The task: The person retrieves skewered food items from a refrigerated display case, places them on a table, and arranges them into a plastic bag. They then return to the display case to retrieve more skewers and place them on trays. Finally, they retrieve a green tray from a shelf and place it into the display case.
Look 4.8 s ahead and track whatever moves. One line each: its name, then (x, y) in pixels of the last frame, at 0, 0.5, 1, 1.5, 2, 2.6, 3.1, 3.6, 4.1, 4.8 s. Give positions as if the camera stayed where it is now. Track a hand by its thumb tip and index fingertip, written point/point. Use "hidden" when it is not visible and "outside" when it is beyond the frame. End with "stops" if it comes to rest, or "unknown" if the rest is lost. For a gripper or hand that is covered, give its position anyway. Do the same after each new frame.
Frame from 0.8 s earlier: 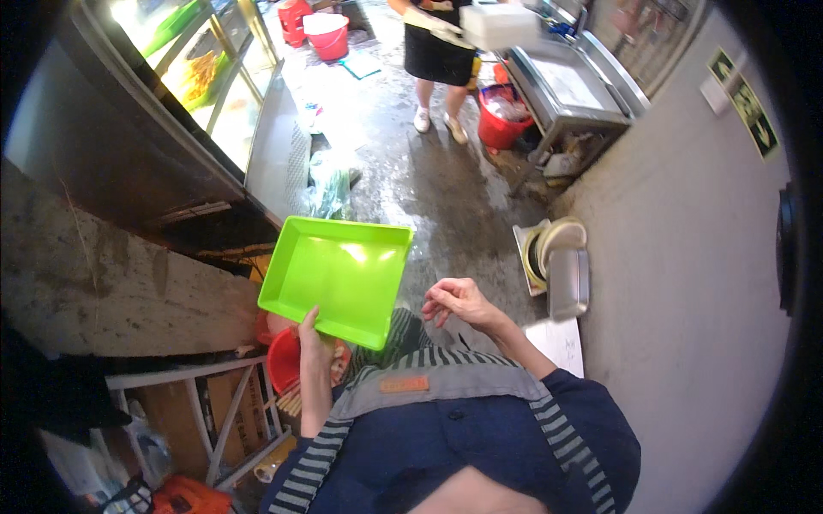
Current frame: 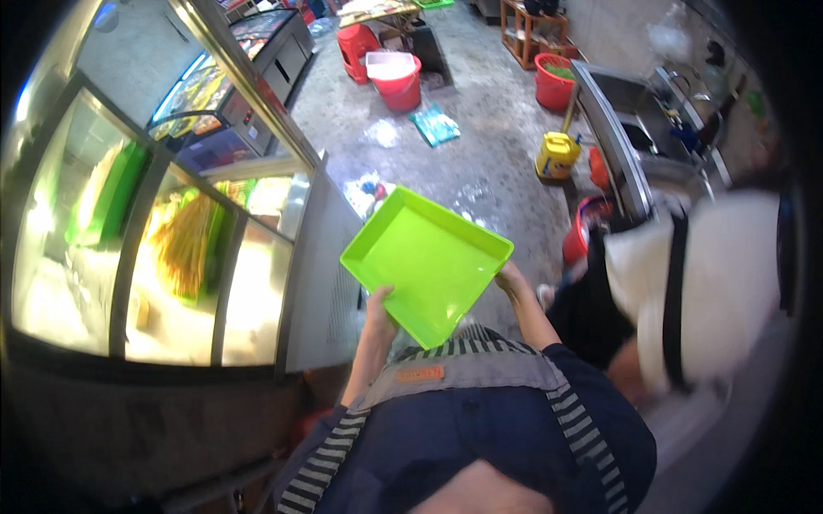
empty lime green plastic tray: (427, 263) (400, 145) (355, 76) (300, 91) (238, 113) (201, 135) (186, 151) (211, 153) (238, 162) (248, 291)
left hand: (391, 287)/(402, 279) (383, 164)/(389, 164) (353, 100)/(357, 100) (305, 106)/(305, 108) (246, 122)/(246, 127) (209, 139)/(211, 143) (197, 152)/(197, 158) (220, 145)/(221, 153) (239, 154)/(241, 165) (280, 166)/(281, 172)
right hand: (470, 251)/(465, 259) (448, 153)/(448, 159) (484, 132)/(487, 135) (357, 74)/(360, 77) (310, 107)/(311, 106) (235, 131)/(238, 132) (212, 159)/(215, 159) (216, 153)/(219, 156) (234, 148)/(242, 153) (221, 290)/(227, 288)

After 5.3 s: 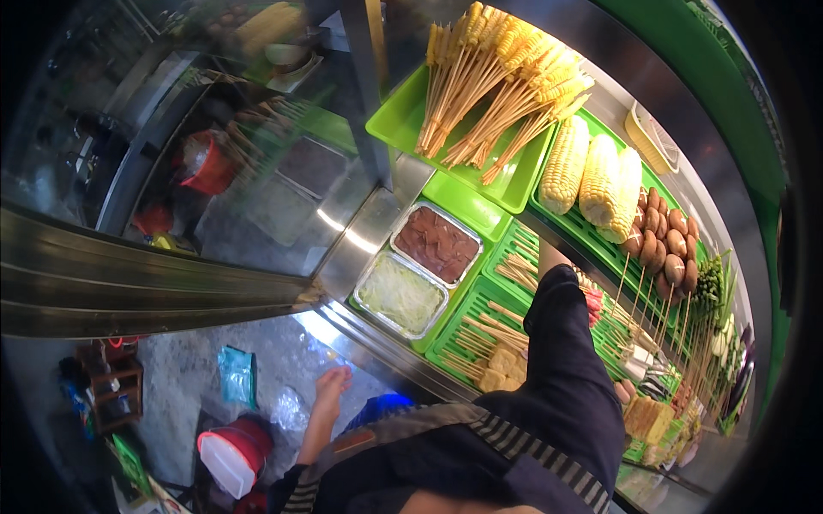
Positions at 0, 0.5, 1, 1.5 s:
empty lime green plastic tray: (471, 200) (461, 207) (468, 204) (481, 238)
left hand: (342, 370)/(347, 367) (345, 360)/(349, 358) (342, 351)/(347, 349) (352, 364)/(359, 361)
right hand: (524, 184)/(521, 191) (442, 213)/(452, 224) (442, 215)/(451, 218) (460, 308)/(471, 289)

